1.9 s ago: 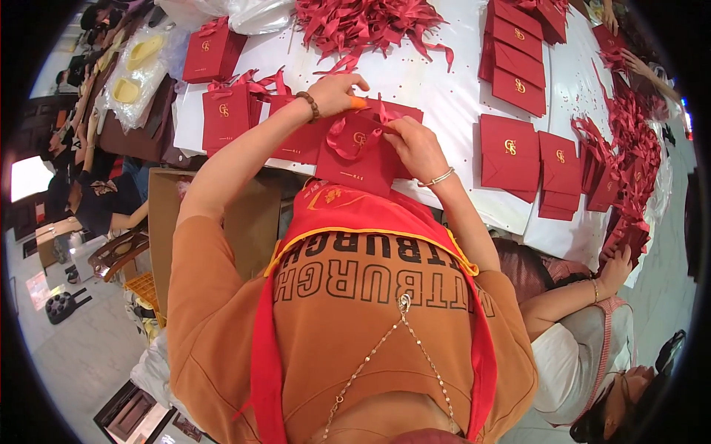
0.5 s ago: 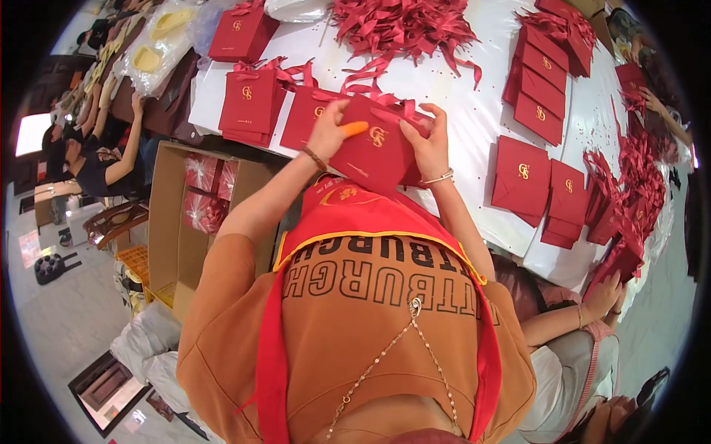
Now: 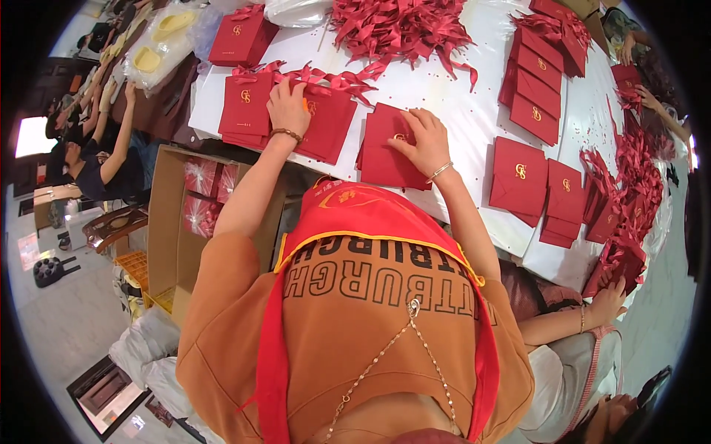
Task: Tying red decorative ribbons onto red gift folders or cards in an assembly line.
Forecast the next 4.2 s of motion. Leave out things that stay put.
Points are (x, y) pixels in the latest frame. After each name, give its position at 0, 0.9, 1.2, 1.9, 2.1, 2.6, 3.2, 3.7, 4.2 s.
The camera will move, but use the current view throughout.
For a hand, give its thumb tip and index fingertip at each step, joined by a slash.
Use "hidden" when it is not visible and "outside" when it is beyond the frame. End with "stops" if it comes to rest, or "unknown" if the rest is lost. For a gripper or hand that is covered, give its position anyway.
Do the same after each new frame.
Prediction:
red paper gift bag with gold logo: (312, 120) (325, 110) stops
red satin ribbon: hidden hidden (387, 54) (385, 127) (381, 127) (370, 123) (377, 109) stops
left hand: (303, 99)/(305, 82) (406, 51)/(404, 39) (414, 75)/(411, 68) (402, 106)/(404, 101) (396, 92)/(393, 91) (356, 86)/(362, 82) (383, 134)/(384, 131) stops
right hand: (397, 137)/(407, 114) (387, 151)/(404, 119) (386, 151)/(403, 119) (386, 151)/(403, 120) (386, 150)/(403, 118) (397, 141)/(407, 132) (397, 141)/(398, 131) stops

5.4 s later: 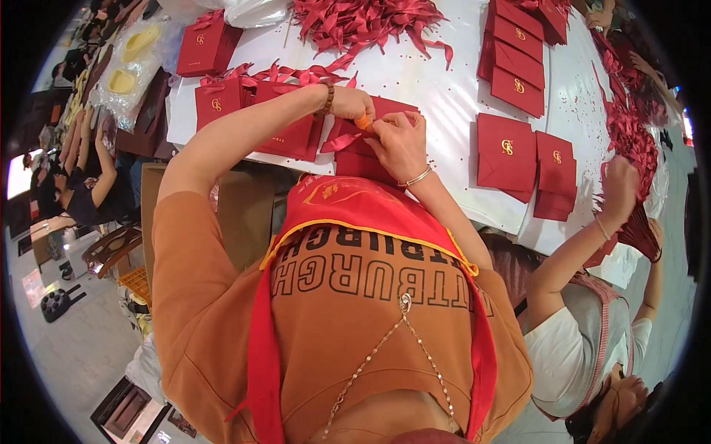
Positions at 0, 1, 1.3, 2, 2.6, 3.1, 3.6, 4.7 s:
red satin ribbon: (341, 141) (340, 130) (338, 113) (374, 106) (376, 109) (372, 105) (374, 107) (344, 155)
left hand: (363, 130)/(363, 130) (352, 83)/(349, 79) (320, 49)/(324, 41) (378, 112)/(380, 107) (389, 135)/(390, 131) (389, 128)/(387, 126) (391, 128)/(392, 120) (394, 130)/(386, 130)
right hand: (370, 139)/(374, 131) (373, 127)/(378, 118) (375, 127)/(380, 117) (406, 138)/(412, 130) (402, 138)/(406, 125) (401, 135)/(401, 124) (401, 137)/(401, 127) (401, 143)/(405, 134)

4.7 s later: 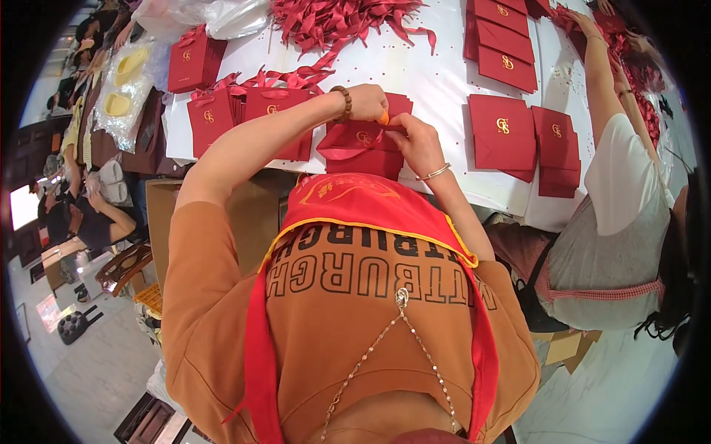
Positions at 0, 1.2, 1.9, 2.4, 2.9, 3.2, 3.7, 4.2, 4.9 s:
red paper gift bag with gold logo: (364, 141) (346, 127) (376, 133) stops
red satin ribbon: (337, 152) (383, 101) (372, 81) (355, 91) stops
red satin ribbon: hidden hidden hidden hidden (357, 43) (360, 92) (376, 104) (352, 131) (319, 144)
left hand: (383, 121)/(376, 122) (361, 70)/(375, 76) (350, 65)/(347, 63) outside (354, 60)/(348, 57) (354, 115)/(358, 115) (333, 130)/(340, 126) (360, 92)/(367, 90) (328, 96)/(330, 91)
right hand: (391, 133)/(394, 124) (395, 127)/(403, 117) (404, 114)/(408, 98) (401, 90)/(412, 78) (366, 116)/(366, 108) (372, 73)/(355, 78) (424, 70)/(408, 66) (378, 84)/(361, 99) (373, 114)/(376, 100)

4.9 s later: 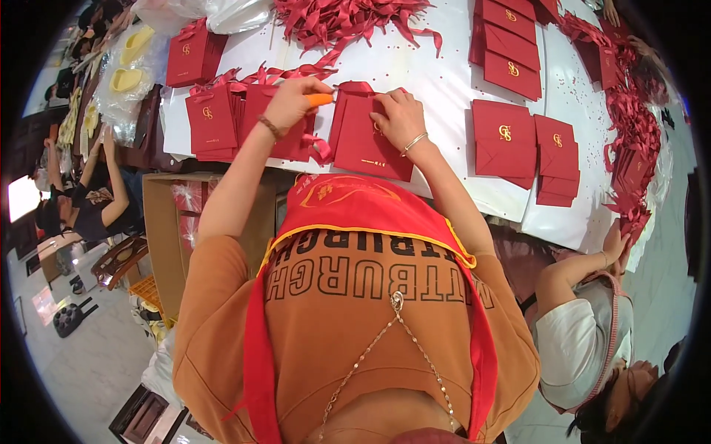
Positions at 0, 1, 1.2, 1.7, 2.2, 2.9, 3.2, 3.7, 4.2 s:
red satin ribbon: (319, 145) (323, 154) (324, 153) (324, 160) (320, 163) (324, 129) (326, 127) (338, 122) (327, 120)
left hand: (329, 96)/(332, 92) (362, 109)/(363, 106) (361, 110)/(362, 108) (363, 112)/(363, 107) (370, 113)/(369, 106) (360, 112)/(346, 113) (374, 105)/(367, 106) (350, 97)/(340, 75) (297, 133)/(306, 113)
right hand: (375, 115)/(378, 102) (374, 115)/(372, 102) (373, 116)/(371, 104) (371, 116)/(369, 102) (372, 118)/(375, 106) (366, 124)/(372, 116) (368, 125)/(372, 116) (364, 120)/(367, 106) (369, 114)/(369, 100)

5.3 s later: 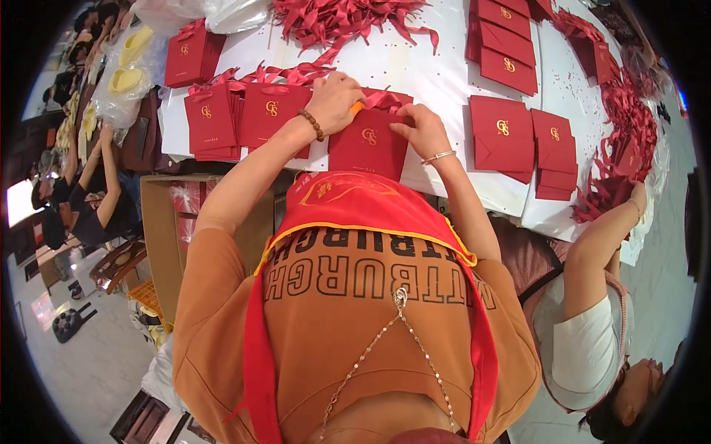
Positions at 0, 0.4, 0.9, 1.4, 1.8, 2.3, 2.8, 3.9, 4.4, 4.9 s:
red satin ribbon: (371, 94) (345, 89) stops
red satin ribbon: (381, 100) (383, 98) (376, 95) (372, 95) (366, 96) (365, 96) (366, 94) (349, 103) (340, 109) (340, 111)
left hand: (356, 105)/(361, 102) (381, 114)/(391, 108) (371, 113)/(374, 105) (378, 121)/(368, 117) (372, 121)/(364, 124) (371, 117)/(363, 119) (369, 115)/(370, 107) (375, 117)/(375, 114) stops
right hand: (395, 126)/(399, 115) (396, 114)/(395, 113) (388, 119)/(393, 108) (386, 120)/(393, 110) (386, 122)/(392, 111) (379, 112)/(385, 112) (380, 112)/(385, 114) (383, 123)/(383, 111) stops

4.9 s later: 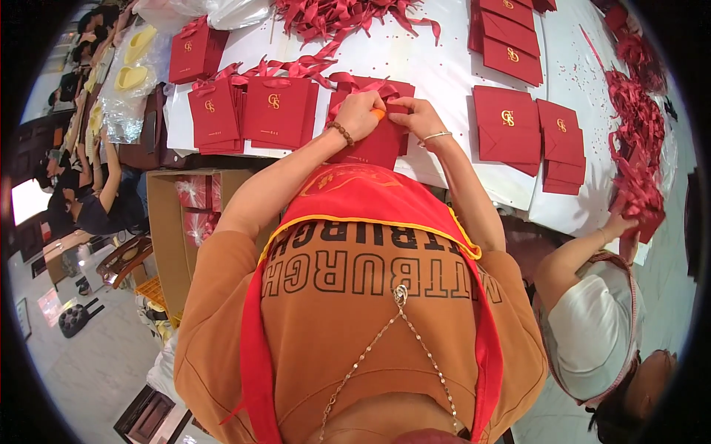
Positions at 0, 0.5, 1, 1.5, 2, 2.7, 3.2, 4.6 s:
red paper gift bag with gold logo: (369, 135) (369, 136) (368, 139) (365, 137) (360, 137) (359, 135) (359, 136) (359, 116)
red satin ribbon: (342, 78) (343, 77) (346, 77) (346, 78) (346, 79) hidden hidden (366, 47)
red satin ribbon: (341, 102) (341, 104) (341, 105) (340, 106) (370, 122) (336, 126) (350, 131) (376, 83)
left hand: (380, 110)/(380, 109) (380, 109)/(380, 106) (382, 114)/(385, 106) (380, 113)/(381, 104) (380, 110)/(379, 100) (382, 99)/(379, 99) (365, 78)/(372, 66) (347, 95)/(339, 76)
right hand: (390, 117)/(388, 105) (391, 118)/(388, 105) (393, 120)/(391, 106) (392, 121)/(393, 108) (392, 123)/(391, 112) (385, 123)/(386, 115) (387, 123)/(388, 114) (388, 94)/(400, 80)

